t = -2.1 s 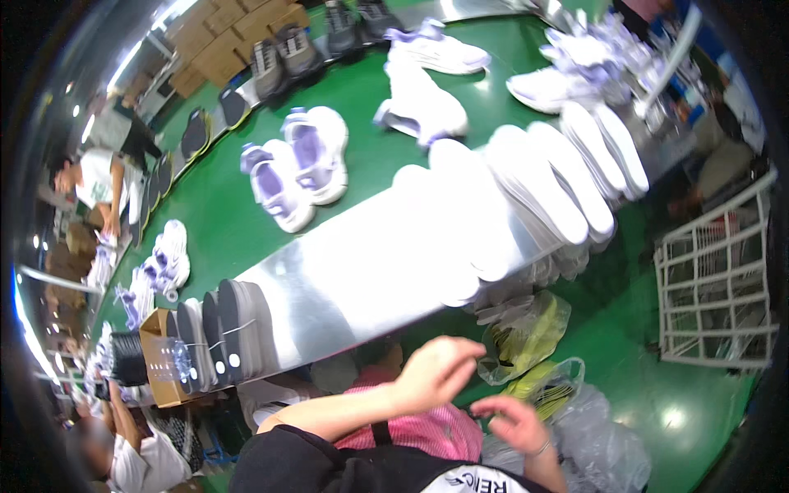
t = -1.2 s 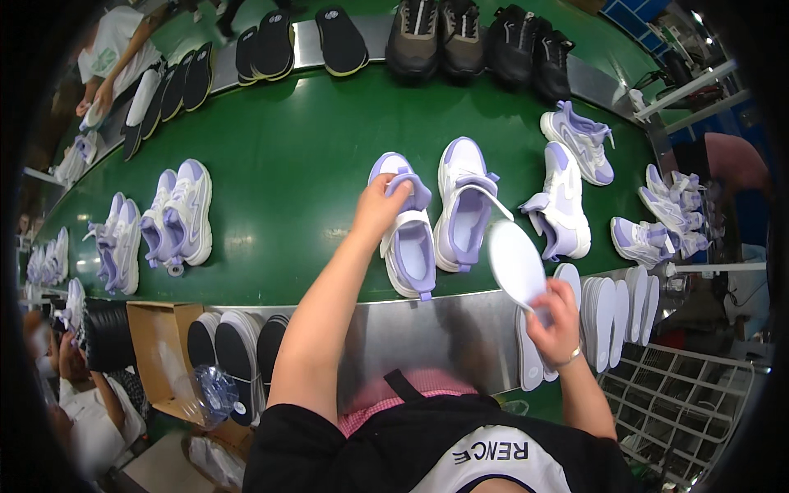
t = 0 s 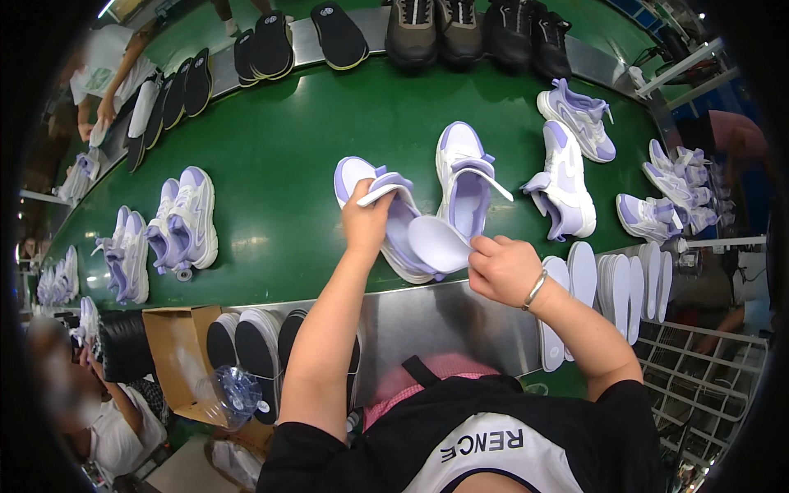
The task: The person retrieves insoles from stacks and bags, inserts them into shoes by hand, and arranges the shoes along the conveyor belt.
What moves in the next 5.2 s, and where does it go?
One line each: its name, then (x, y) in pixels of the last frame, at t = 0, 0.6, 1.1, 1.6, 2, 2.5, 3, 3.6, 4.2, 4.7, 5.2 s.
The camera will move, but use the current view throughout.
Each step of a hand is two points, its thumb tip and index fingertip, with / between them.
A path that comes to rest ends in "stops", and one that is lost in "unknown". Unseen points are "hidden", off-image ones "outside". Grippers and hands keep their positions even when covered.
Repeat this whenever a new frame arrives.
white and lilac sneaker: (385, 222) (373, 226) (376, 226) (376, 228) (375, 222) (344, 224) stops
white and lilac sneaker: (464, 185) (464, 185) (464, 185) (464, 185) (464, 185) (464, 185) (458, 198) (449, 205) (442, 205) (438, 207) (441, 199)
pale lilac insole: (446, 246) (398, 241) (393, 240) (389, 238) (387, 238) (355, 239) stops
pale lilac insole: hidden hidden hidden hidden (597, 281) (590, 296) (610, 273) (492, 218) (460, 212) stops
left hand: (395, 191)/(383, 184) (370, 194)/(360, 201) (372, 203)/(367, 207) (370, 196)/(364, 199) (360, 197)/(355, 196) (450, 181)/(444, 123) (455, 175)/(441, 163) (440, 179)/(433, 179) (437, 180)/(426, 180) (438, 185)/(420, 179) (431, 182)/(422, 169)
right hand: (475, 273)/(480, 262) (415, 266)/(418, 248) (400, 257)/(399, 251) (420, 268)/(414, 262) (418, 282)/(398, 255) (583, 311)/(599, 301) (611, 285)/(604, 292) (516, 245)/(515, 222) (476, 233)/(474, 232) (463, 233)/(452, 225) (481, 246)/(469, 234)

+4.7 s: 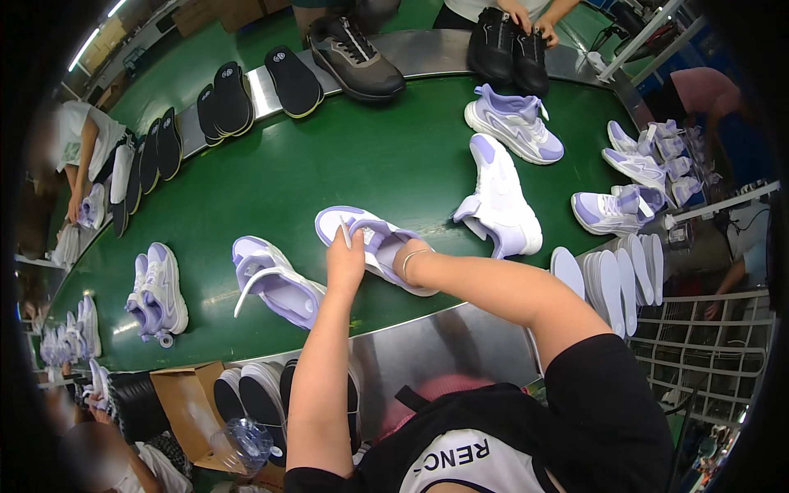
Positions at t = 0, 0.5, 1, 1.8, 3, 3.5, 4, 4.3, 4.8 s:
white and lilac sneaker: (372, 249) (372, 242) (333, 240) stops
white and lilac sneaker: (501, 197) (501, 197) (473, 186) (453, 205) (442, 234) stops
white and lilac sneaker: (514, 126) (514, 126) (514, 126) (504, 171) (492, 185) stops
pale lilac insole: (390, 253) (386, 254) (340, 249) stops
pale lilac insole: hidden hidden (554, 315) (554, 315) (537, 262) (469, 252) (465, 249) (469, 253) (469, 255)
left hand: (361, 231)/(349, 226) (353, 229)/(346, 218) (459, 263)/(446, 236) (465, 277)/(453, 260) (422, 197)/(423, 201) (426, 200)/(420, 201) (426, 203)/(423, 205) (421, 207)/(417, 209) (423, 210)/(419, 210)
right hand: (399, 272)/(390, 264) (413, 285)/(402, 273) (475, 252)/(482, 236) (535, 202)/(527, 196) (558, 296)/(563, 287) (489, 266)/(486, 254) (469, 259)/(475, 254) (498, 275)/(497, 263) (459, 265)/(454, 260)

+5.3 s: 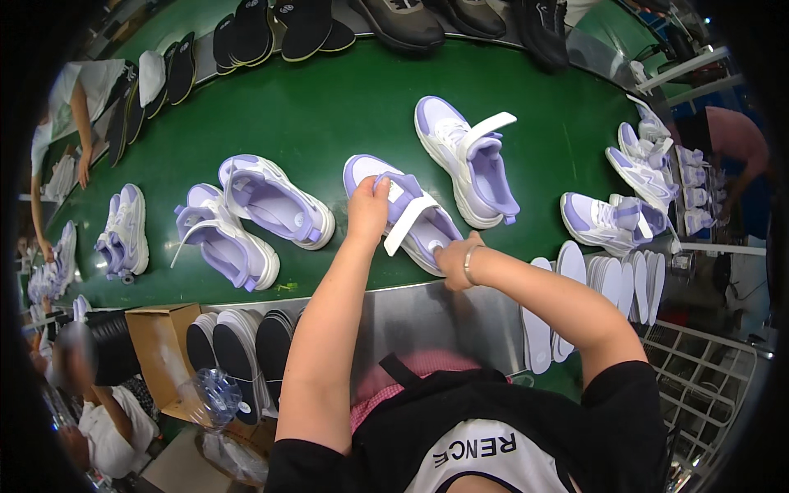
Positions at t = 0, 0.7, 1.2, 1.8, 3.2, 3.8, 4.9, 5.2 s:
white and lilac sneaker: (403, 214) (326, 216) stops
white and lilac sneaker: (466, 161) (466, 161) (460, 194) (456, 193) (439, 187) (394, 189) stops
white and lilac sneaker: (604, 223) (604, 223) (604, 223) (604, 223) (604, 223) (592, 218) (529, 212) (529, 212)
white and lilac sneaker: (641, 216) (641, 216) (641, 216) (641, 216) (641, 216) (637, 218) (562, 192) (562, 192)
pale lilac insole: (425, 238) (339, 239) stops
pale lilac insole: (570, 290) (567, 295) (576, 286) (496, 210) (457, 201) (410, 204) stops
clear plastic water bottle: (213, 397) (213, 397) (213, 397) (213, 397) (213, 397) (213, 397) (213, 397) (240, 398)
left hand: (384, 183)/(381, 182) (440, 144)/(428, 111) (456, 159)/(443, 156) (453, 163)/(443, 155) (427, 156)/(421, 140) (609, 209)/(596, 185) (438, 300)/(432, 282) (249, 419)/(228, 424)
right hand: (453, 282)/(448, 271) (559, 311)/(575, 301) (574, 289)/(570, 299) (522, 249)/(523, 234) (500, 241)/(488, 217) (615, 188)/(613, 205) (571, 307)/(579, 290) (549, 323)/(567, 296)

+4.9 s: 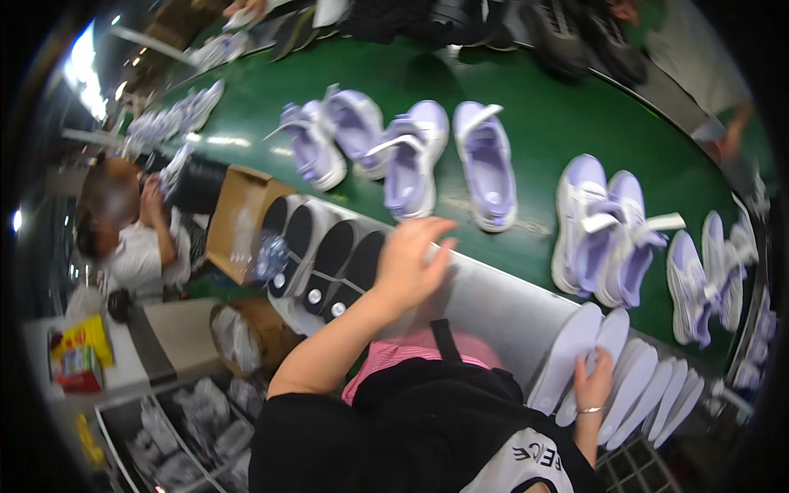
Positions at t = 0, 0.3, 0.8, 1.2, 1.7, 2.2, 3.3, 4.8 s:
white and lilac sneaker: (582, 224) (582, 224) (582, 224) (582, 224) (567, 216) (550, 223) (546, 226) (511, 192)
white and lilac sneaker: (629, 239) (629, 239) (629, 239) (629, 239) (629, 239) (629, 239) (629, 239) (590, 242)
pale lilac insole: (563, 357) (571, 354) (565, 353) (613, 328) (590, 259) (571, 250) hidden (530, 213)
pale lilac insole: hidden hidden hidden hidden hidden (605, 373) (605, 373) (620, 343)
clear plastic water bottle: (268, 258) (260, 264) (481, 319) (522, 347) stops
left hand: (446, 245)/(448, 226) (257, 273)/(240, 267) (450, 351)/(452, 348) (535, 315)/(538, 285) (595, 221)/(594, 201) (556, 194)/(555, 197) (546, 191)/(546, 196) (610, 216)/(601, 208)
right hand: (580, 361)/(598, 350) (553, 369)/(584, 352) (550, 369)/(576, 362) (615, 358)/(619, 354) (600, 298)/(603, 300) (564, 280)/(577, 266) (555, 285)/(556, 277) (629, 330)/(624, 329)

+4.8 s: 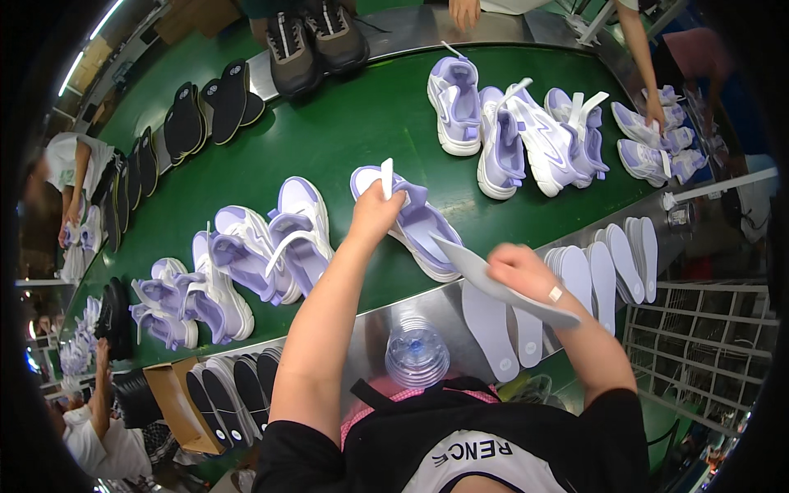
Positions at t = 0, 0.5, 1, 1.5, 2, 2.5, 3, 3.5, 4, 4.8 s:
white and lilac sneaker: (407, 223) (403, 224) (399, 224) (394, 221) (359, 217) (338, 215) stops
white and lilac sneaker: (455, 105) (455, 105) (455, 105) (455, 105) (499, 147) (429, 178) (429, 204) (424, 220) stops
white and lilac sneaker: (499, 143) (499, 143) (499, 143) (499, 143) (499, 143) (475, 168) (457, 172) stops
pale lilac insole: (503, 283) (443, 244) (418, 235) (407, 236) (360, 230) (347, 228) stops
pale lilac insole: (489, 330) (489, 330) (489, 330) (489, 330) (489, 330) (489, 330) (495, 312) (482, 246) (456, 237) (443, 233)
left hand: (400, 191)/(392, 189) (392, 193)/(384, 198) (393, 197)/(385, 199) (379, 202)/(372, 203) (327, 190)/(321, 186) (447, 240)/(445, 210) (430, 225)/(414, 216) (420, 181)/(416, 182) (418, 186)/(410, 196) (416, 190)/(411, 200)
right hand: (490, 275)/(490, 274) (469, 280)/(475, 261) (432, 255)/(430, 246) (427, 274)/(425, 267) (491, 192)/(489, 182) (487, 218)/(486, 209) (488, 340)/(509, 319) (509, 275)/(510, 267) (470, 263)/(472, 239) (456, 249)/(454, 245)

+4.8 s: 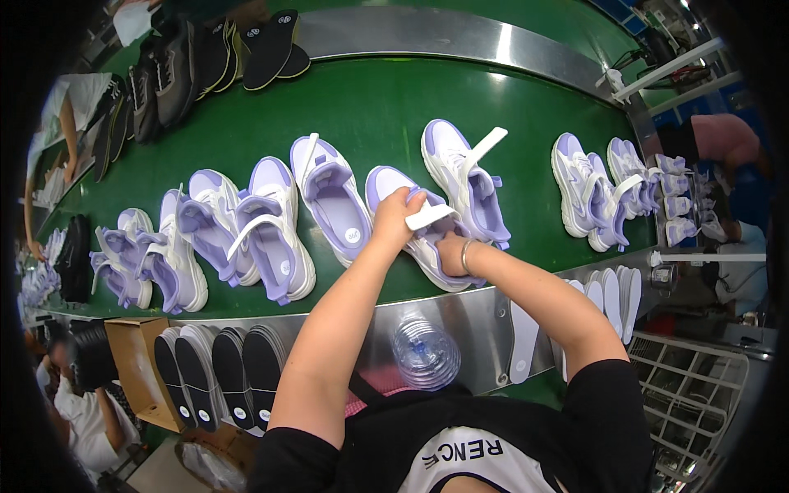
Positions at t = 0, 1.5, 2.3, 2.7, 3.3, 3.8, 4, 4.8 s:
white and lilac sneaker: (419, 228) (393, 213) (393, 213) (393, 213) (393, 213) (393, 213) (393, 213) hidden
white and lilac sneaker: (465, 185) (459, 192) (457, 224) (460, 222) (457, 221) (451, 221) (439, 209) hidden
pale lilac insole: (435, 243) hidden (412, 235) (412, 235) (412, 235) (412, 235) hidden hidden
pale lilac insole: (523, 335) (538, 330) (544, 272) (515, 252) (504, 247) (496, 244) (471, 232) hidden
left hand: (423, 192)/(414, 201) (490, 194)/(486, 178) (475, 191)/(461, 199) (467, 190)/(458, 200) (469, 190)/(460, 201) (469, 189)/(453, 194) (445, 178)/(430, 172) (585, 347)/(585, 321)
right hand: (446, 262)/(443, 257) (512, 340)/(529, 330) (520, 265)/(522, 270) (530, 278)/(531, 267) (486, 255)/(481, 250) (502, 280)/(490, 267) (448, 274)/(443, 264) (414, 483)/(410, 482)

